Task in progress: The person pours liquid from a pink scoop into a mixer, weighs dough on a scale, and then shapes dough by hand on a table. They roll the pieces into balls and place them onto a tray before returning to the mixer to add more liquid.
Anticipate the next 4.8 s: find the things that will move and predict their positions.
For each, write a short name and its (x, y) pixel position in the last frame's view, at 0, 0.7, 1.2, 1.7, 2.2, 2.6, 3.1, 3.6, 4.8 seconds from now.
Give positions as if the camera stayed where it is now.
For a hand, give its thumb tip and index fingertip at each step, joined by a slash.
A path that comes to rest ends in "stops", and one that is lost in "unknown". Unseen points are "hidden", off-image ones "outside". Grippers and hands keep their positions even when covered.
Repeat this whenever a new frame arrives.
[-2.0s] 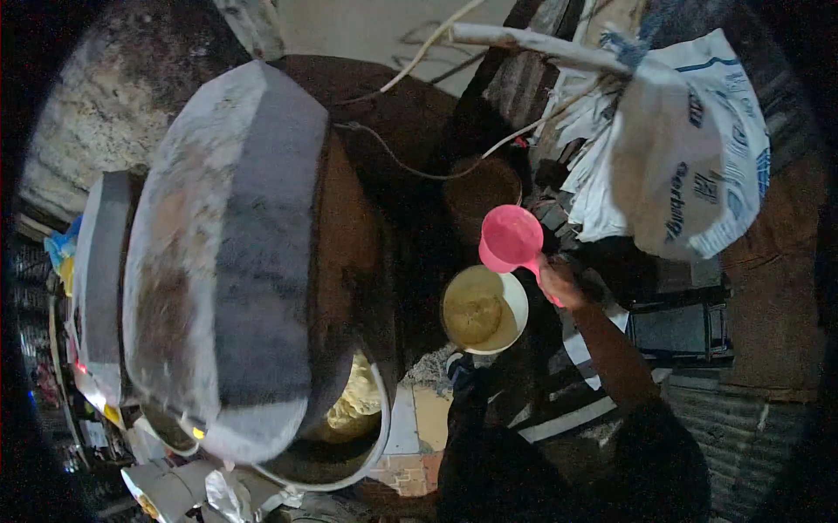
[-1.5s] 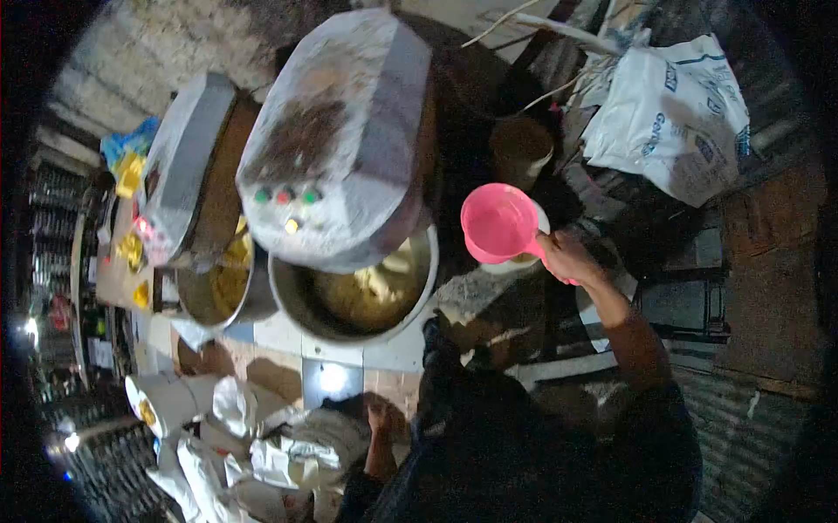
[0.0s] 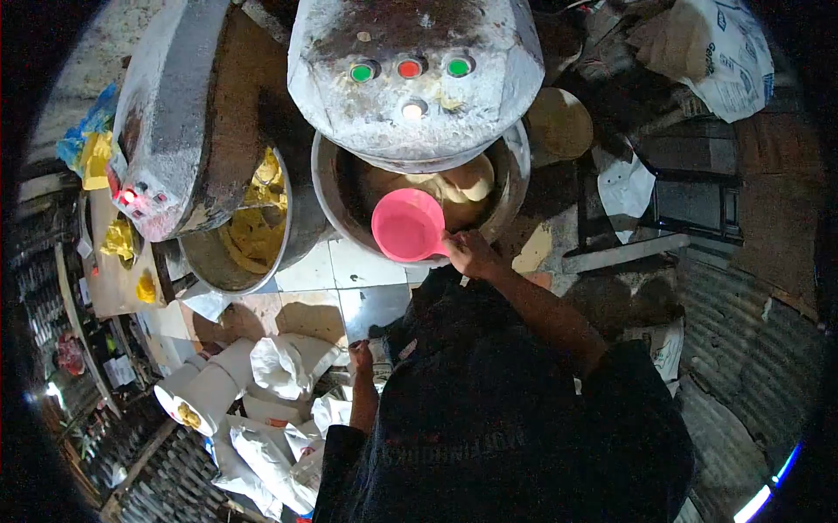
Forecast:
pink plastic scoop: (409, 225) (401, 227) (399, 232) (403, 236) (399, 234) (391, 209) (226, 150) (106, 138) hidden
left hand: (364, 338)/(363, 341) (365, 336)/(366, 337) (364, 336)/(369, 337) (370, 339)/(374, 339) (380, 346)/(380, 345) (407, 350)/(409, 348) (389, 394)/(393, 390) (318, 402)/(321, 398) (366, 415)/(372, 412)
right hand: (445, 252)/(441, 239) (441, 250)/(437, 234) (437, 246)/(437, 240) (441, 248)/(439, 241) (448, 248)/(447, 238) (458, 218)/(454, 202) (216, 135)/(273, 141) (86, 139)/(104, 144) (195, 432)/(191, 438)

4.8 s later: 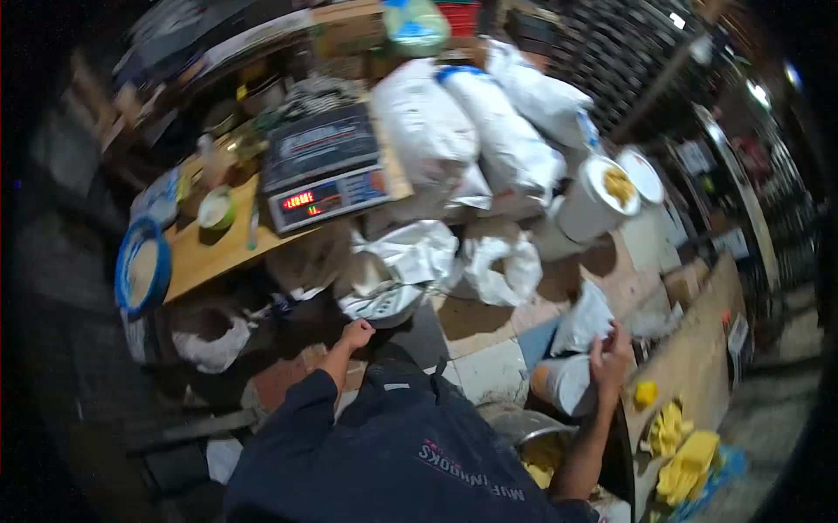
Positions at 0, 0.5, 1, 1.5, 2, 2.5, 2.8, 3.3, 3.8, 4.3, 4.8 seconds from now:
left hand: (374, 331)/(369, 333) (285, 394)/(286, 396) (262, 375)/(264, 377) (278, 344)/(280, 344) (424, 297)/(422, 299) (566, 256)/(556, 253) (635, 219)/(630, 216) (709, 193)/(707, 190) (695, 175)/(694, 174) (710, 167)/(707, 165) (697, 96)/(694, 91)
right hand: (599, 342)/(611, 325) (283, 144)/(279, 138) (304, 103)/(310, 104) (326, 96)/(317, 75) (611, 348)/(615, 341) (663, 302)/(666, 300) (659, 300)/(659, 300) (709, 267)/(708, 267) (739, 216)/(738, 216) (723, 229)/(723, 229) (727, 189)/(726, 190)

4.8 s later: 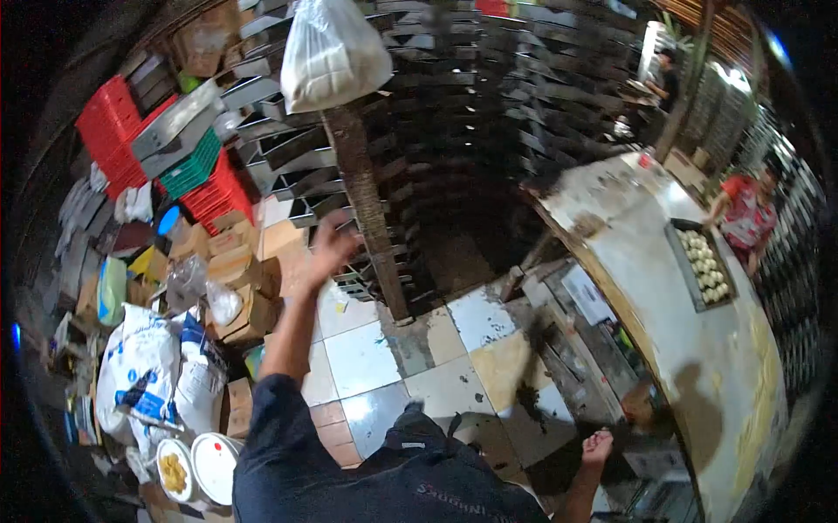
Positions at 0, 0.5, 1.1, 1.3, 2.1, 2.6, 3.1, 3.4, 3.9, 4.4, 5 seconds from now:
square metal baking tray: hidden hidden (210, 133) (239, 231) (644, 293) (647, 287) (673, 290) stops
small dough piece: hidden hidden hidden hidden hidden hidden (760, 420) (754, 425) (746, 419) (732, 407) (687, 381)
small dough piece: hidden hidden hidden hidden hidden hidden hidden hidden hidden (736, 411) (732, 437)
left hand: (353, 237)/(349, 221) (263, 47)/(273, 52) (285, 119)/(294, 112) (295, 194)/(302, 179) (606, 329)/(607, 314) (620, 317)/(617, 313) (736, 385)/(737, 376) (745, 430)/(742, 423) (739, 427)/(737, 420) (728, 417)/(728, 407) (683, 388)/(688, 375)
right hand: (608, 431)/(603, 433) (554, 341)/(551, 341) (575, 440)/(581, 440) (599, 443)/(606, 444) (675, 392)/(672, 393) (688, 520)/(685, 520) (733, 474)/(728, 478) (732, 465)/(730, 468) (733, 460)/(731, 463) (727, 429)/(716, 427) (729, 446)/(725, 449)

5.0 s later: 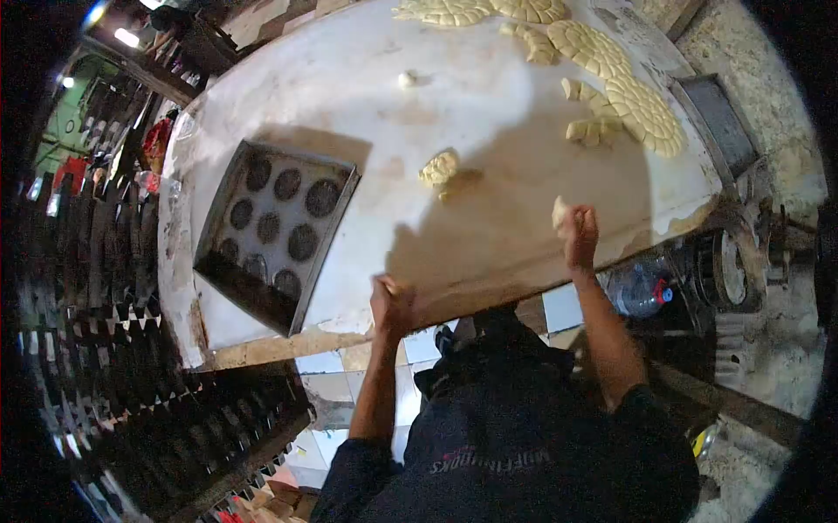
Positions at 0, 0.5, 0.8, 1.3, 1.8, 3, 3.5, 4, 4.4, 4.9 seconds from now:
small dough piece: (389, 285) hidden hidden hidden (271, 296) (285, 308) stops
small dough piece: (560, 213) (513, 261) (502, 200) (520, 176) (376, 246) hidden (292, 288) stops
small dough piece: hidden hidden hidden hidden hidden (594, 122) (554, 189) (453, 277) (389, 275) (400, 266)
small dough piece: hidden hidden hidden hidden hidden (606, 129) (561, 187) (516, 233) (563, 236) (560, 196)
left hand: (402, 283)/(383, 270) (466, 258)/(455, 251) (431, 213)/(417, 203) (417, 211)/(410, 202) (283, 297)/(258, 283) (589, 153)/(593, 109) (565, 195)/(553, 188) (457, 296)/(449, 264) (402, 265)/(385, 243) (417, 252)/(408, 245)
right hand: (578, 209)/(579, 209) (522, 241)/(517, 228) (510, 193)/(509, 181) (504, 166)/(508, 167) (348, 249)/(348, 237) (642, 379)/(634, 372) (645, 297)/(640, 295) (527, 240)/(531, 222) (558, 225)/(568, 216) (555, 195)/(555, 186)

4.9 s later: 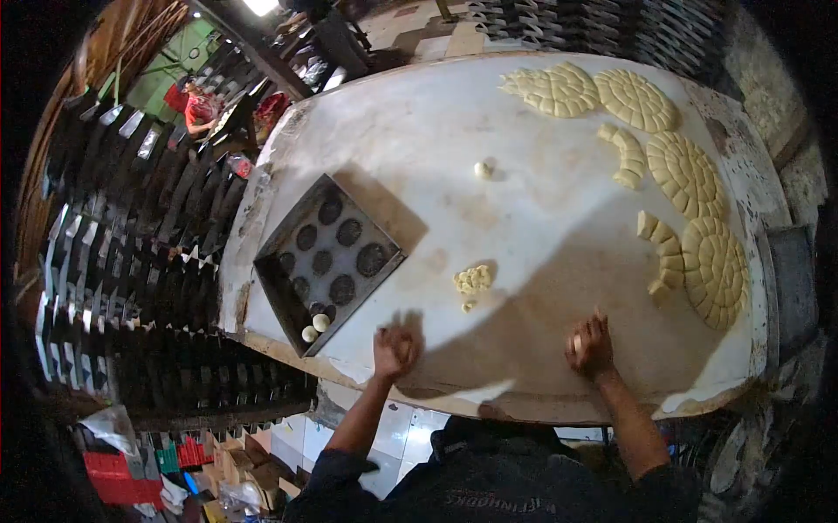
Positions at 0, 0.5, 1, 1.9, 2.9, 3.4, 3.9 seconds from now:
small dough piece: (403, 350) (374, 339) (344, 326) (335, 304) stops
small dough piece: (577, 344) (586, 316) (526, 336) (351, 290) stops
small dough piece: hidden hidden hidden hidden (494, 352) (459, 344) (423, 335)
small dough piece: hidden hidden hidden hidden (511, 350) (582, 368) (584, 336)
left hand: (422, 345)/(418, 336) (418, 317)/(413, 309) (344, 331)/(332, 312) (626, 314)/(620, 291) (486, 373)/(494, 353) (430, 342)/(425, 336) (444, 331)/(438, 318)
right hand: (568, 344)/(574, 335) (575, 311)/(581, 308) (504, 327)/(508, 329) (635, 345)/(638, 347) (494, 363)/(511, 357) (560, 369)/(579, 358) (578, 333)/(582, 325)

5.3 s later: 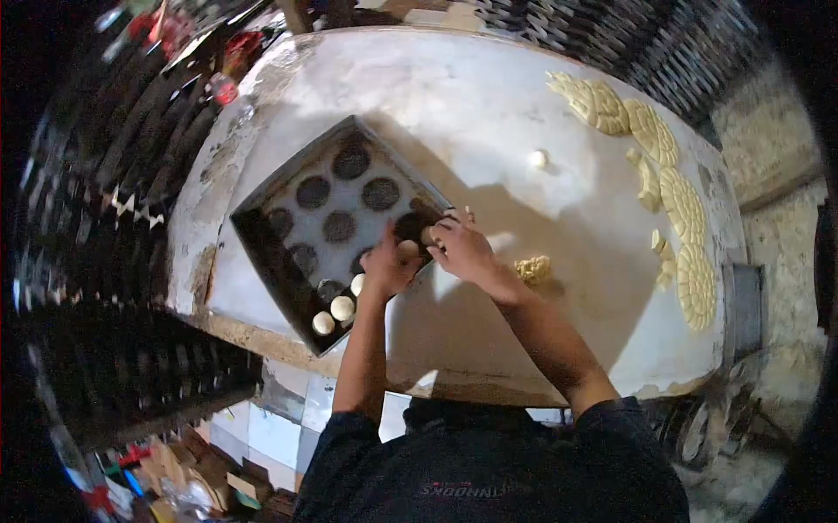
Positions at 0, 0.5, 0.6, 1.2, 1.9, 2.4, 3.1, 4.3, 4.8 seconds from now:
small dough piece: hidden (684, 250) (681, 252) (598, 325) (495, 341) (545, 335) hidden (389, 229) (389, 229)
small dough piece: hidden (670, 253) (670, 253) (585, 318) (610, 352) (587, 353) (633, 313) (412, 214) (412, 214)
left hand: (412, 254)/(391, 226) (647, 302)/(657, 276) (660, 265)/(674, 241) (592, 331)/(579, 307) (496, 342)/(478, 333) (544, 330)/(537, 322) (473, 300)/(467, 291) (505, 241)/(487, 218) (655, 292)/(664, 266)
right hand: (438, 247)/(439, 234) (647, 330)/(648, 329) (654, 337)/(655, 336) (653, 333)/(654, 334) (620, 360)/(623, 351) (599, 351)/(604, 341) (634, 304)/(639, 303) (574, 287)/(575, 285) (657, 328)/(659, 330)

